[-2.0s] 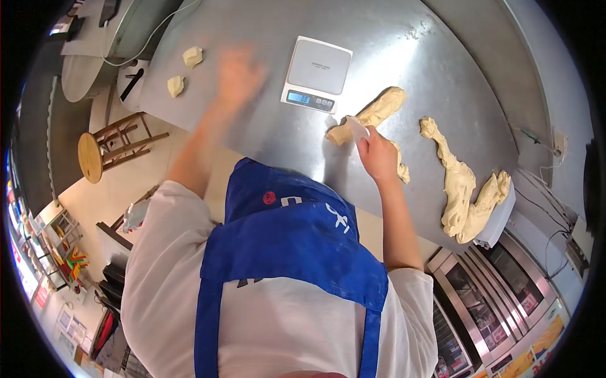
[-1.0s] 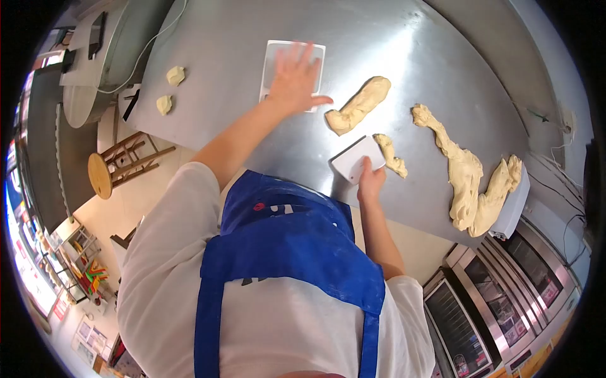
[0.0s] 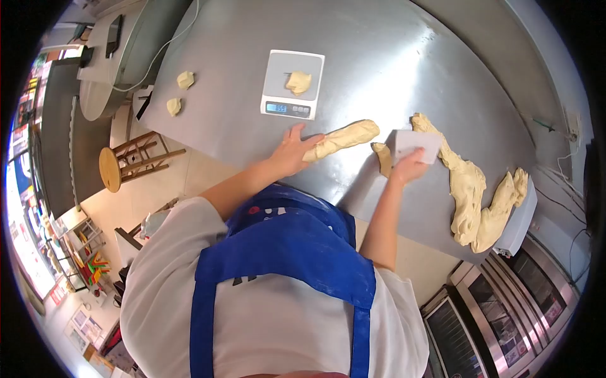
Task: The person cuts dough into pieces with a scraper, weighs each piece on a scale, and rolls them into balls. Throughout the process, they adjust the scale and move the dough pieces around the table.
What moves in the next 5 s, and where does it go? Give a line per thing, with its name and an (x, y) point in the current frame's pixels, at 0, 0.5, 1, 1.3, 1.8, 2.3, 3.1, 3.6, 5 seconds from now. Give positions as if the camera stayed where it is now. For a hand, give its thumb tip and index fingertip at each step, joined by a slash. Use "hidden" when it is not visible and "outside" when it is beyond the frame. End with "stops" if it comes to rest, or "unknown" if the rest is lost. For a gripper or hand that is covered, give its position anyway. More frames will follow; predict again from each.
white plastic dough scraper: (417, 146) (344, 155) (329, 172) (324, 168) (288, 156) (295, 152) (311, 146) (328, 149) (310, 148)
small dough piece: (298, 82) (302, 83) (208, 54) (245, 59) (282, 155) (278, 147) (198, 48) stops
curved dough piece: hidden hidden hidden hidden hidden hidden (310, 152) (296, 101) (286, 77)
left hand: (310, 158)/(317, 131) (305, 101)/(304, 79) (203, 44)/(205, 41) (245, 69)/(240, 49) (279, 161)/(285, 142) (278, 150)/(277, 128) (298, 157)/(304, 141) (288, 113)/(284, 87) (304, 140)/(306, 135)
right hand: (420, 143)/(414, 143) (350, 156)/(352, 153) (335, 171)/(336, 169) (328, 167)/(333, 165) (291, 166)/(295, 157) (299, 146)/(302, 145) (315, 150)/(319, 148) (335, 142)/(341, 140) (314, 143)/(322, 143)

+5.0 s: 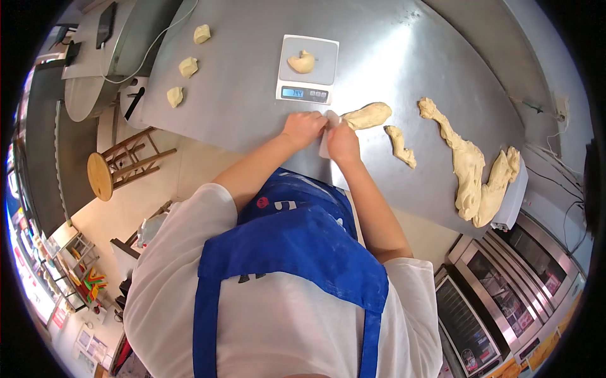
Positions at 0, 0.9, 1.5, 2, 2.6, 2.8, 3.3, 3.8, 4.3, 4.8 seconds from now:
white plastic dough scraper: (329, 132) (340, 118) (357, 140) (346, 128) (352, 134) (357, 141) (366, 144) (355, 145) (378, 155) (333, 135)
curved dough piece: (301, 62) (301, 62) (301, 62) (301, 62) (272, 32) (262, 23) (228, 4) stops
small dough piece: hidden (335, 127) (313, 78) (293, 41) stops
left hand: (321, 125)/(322, 120) (334, 138)/(332, 115) (315, 132)/(319, 120) (335, 112)/(336, 110) (308, 70)/(311, 52) (265, 16)/(253, 16) (296, 141)/(309, 124) (335, 90)/(349, 62) (335, 135)/(345, 112) (321, 125)/(321, 120)
right hand: (333, 128)/(339, 127) (344, 121)/(348, 121) (359, 133)/(364, 131) (353, 124)/(358, 118) (360, 130)/(363, 122) (365, 137)/(368, 131) (371, 144)/(377, 137) (362, 145)/(364, 143) (387, 154)/(386, 150) (336, 133)/(341, 134)

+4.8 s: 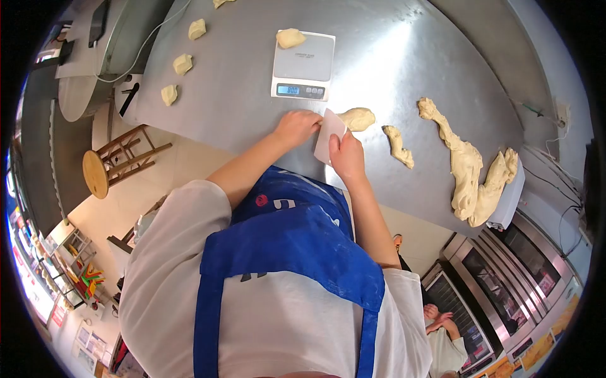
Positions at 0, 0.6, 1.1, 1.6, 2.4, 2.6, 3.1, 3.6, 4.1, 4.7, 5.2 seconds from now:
white plastic dough scraper: (330, 135) (326, 144) (345, 122) (343, 122) (349, 157) (349, 172) (346, 156) (350, 147) (373, 157) (380, 142) (380, 142)
thick dough log: (354, 119) (351, 120) (359, 116) (354, 112) (354, 112) (354, 112) (354, 112) (357, 120) (337, 130) stops
small dough piece: (291, 38) (291, 38) (291, 38) (291, 38) (292, 30) outside outside outside outside hidden hidden
small dough piece: hidden hidden (332, 128) (326, 124) (281, 139) (281, 139) (279, 139) (294, 41) (294, 41) (262, 64) (247, 123)
left hand: (318, 124)/(318, 119) (297, 51)/(297, 39) (329, 133)/(333, 108) (328, 135)/(322, 116) (289, 29)/(287, 14) outside (274, 139)/(285, 126) (342, 122)/(354, 97) (330, 118)/(342, 87) (261, 66)/(252, 51) (246, 125)/(246, 109)
right hand: (333, 133)/(338, 134) (334, 137)/(335, 134) (353, 128)/(358, 129) (343, 116)/(349, 114) (354, 153)/(359, 154) (350, 170)/(356, 170) (352, 152)/(357, 152) (360, 145)/(361, 144) (380, 154)/(385, 151) (321, 89)/(333, 81) (319, 85)/(331, 82)

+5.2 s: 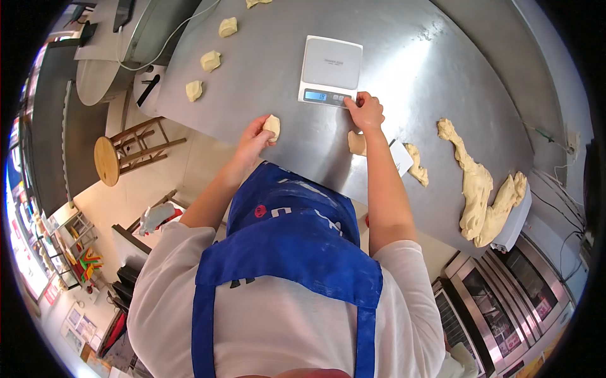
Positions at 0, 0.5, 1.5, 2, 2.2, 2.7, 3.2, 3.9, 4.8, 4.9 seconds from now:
white plastic dough scraper: (401, 158) (401, 158) (377, 176) (385, 170) (358, 151) (351, 133) (376, 176) (372, 174) (344, 168) (342, 166)
thick dough log: (357, 143) (357, 143) (362, 143) (363, 138) (370, 138) (370, 139) (365, 140) (361, 153) (356, 150) (356, 150)
small dough piece: (272, 128) (283, 108) (329, 59) stops
left hand: (271, 130)/(272, 114) (285, 110)/(284, 94) (348, 139)/(360, 130) (344, 139)/(346, 135) (345, 143)/(346, 139) (341, 138)/(342, 133) (341, 69)/(335, 42) (346, 157)/(356, 135) (334, 152)/(334, 149) (332, 151)/(331, 149)
right hand: (346, 97)/(356, 95) (346, 98)/(356, 97) (380, 176)/(390, 174) (385, 171)/(393, 166) (359, 157)/(367, 149) (350, 140)/(357, 135) (382, 174)/(387, 169) (380, 172)/(384, 166) (350, 163)/(355, 160) (347, 162)/(352, 159)

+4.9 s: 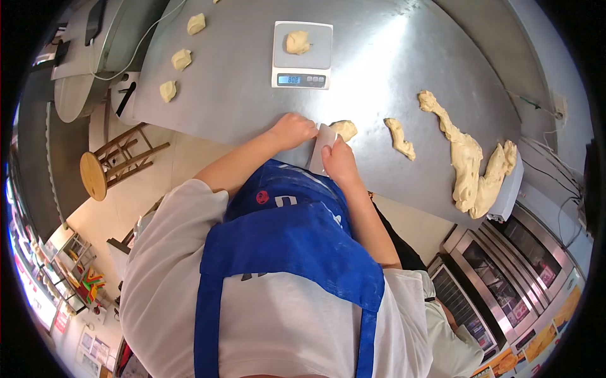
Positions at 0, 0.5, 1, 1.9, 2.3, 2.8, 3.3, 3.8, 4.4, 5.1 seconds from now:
white plastic dough scraper: (323, 147) (338, 133) (357, 112) (377, 124) (343, 150) (378, 156) (398, 139) (360, 136) (349, 120) (354, 146)
thick dough log: (342, 130) (342, 130) (342, 130) (342, 130) (347, 128) (352, 136) (347, 135) (347, 135) (351, 128) (355, 121)
curved dough piece: outside outside outside (304, 51) (298, 50) (298, 50) (310, 53) (212, 46) (208, 50) (208, 50)
small dough piece: (297, 42) (303, 42) (282, 23) outside stops
small dough piece: hidden hidden hidden hidden hidden hidden hidden hidden (330, 127) (305, 49)
left hand: (312, 133)/(310, 132) (304, 52)/(303, 36) outside (305, 51)/(307, 25) (339, 148)/(345, 117) (333, 149)/(347, 119) (307, 53)/(308, 34) (224, 53)/(209, 39) (332, 130)/(334, 105) (338, 123)/(352, 105)
right hand: (328, 142)/(333, 139) (346, 130)/(347, 123) (364, 112)/(365, 110) (384, 125)/(385, 122) (341, 148)/(340, 150) (384, 154)/(384, 150) (405, 137)/(407, 133) (363, 141)/(366, 136) (355, 116)/(361, 116) (364, 135)/(364, 133)

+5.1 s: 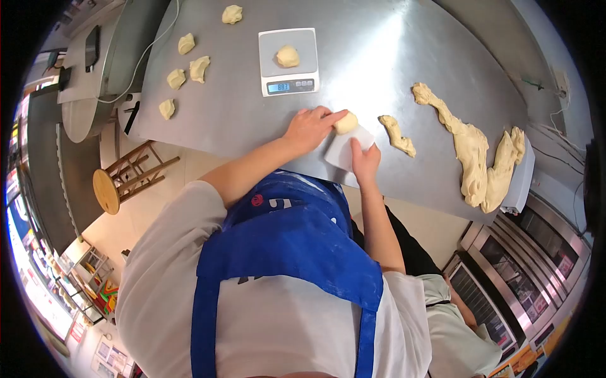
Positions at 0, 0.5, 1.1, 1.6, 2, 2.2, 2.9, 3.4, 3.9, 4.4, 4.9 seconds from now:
white plastic dough scraper: (348, 147) (318, 138) (321, 143) (349, 139) (324, 117) (335, 118) (339, 136) (335, 140) (314, 130) (353, 157) (428, 159)
thick dough log: (346, 122) (329, 123) (319, 127) (319, 127) (323, 124) (325, 123) (331, 120) (318, 125) (305, 118) (318, 125) (318, 125)
small dough piece: (287, 57) (287, 57) (292, 57) (219, 44) stops
small dough piece: hidden hidden hidden hidden hidden (319, 125) (285, 54) (285, 54) (285, 54) (269, 30) outside
left hand: (328, 126)/(340, 107) (307, 126)/(307, 121) (293, 58)/(293, 44) (253, 64)/(241, 43) (319, 139)/(318, 116) (320, 136)/(316, 111) (321, 118)/(333, 104) (312, 128)/(311, 120) (302, 119)/(301, 111) (264, 17)/(267, 19) (386, 128)/(381, 132)
right hand: (356, 135)/(358, 134) (322, 135)/(326, 130) (329, 138)/(331, 134) (353, 139)/(356, 136) (331, 122)/(334, 120) (333, 113)/(338, 111) (345, 126)/(348, 124) (334, 135)/(342, 133) (318, 124)/(324, 124) (361, 155)/(364, 152) (430, 155)/(430, 157)

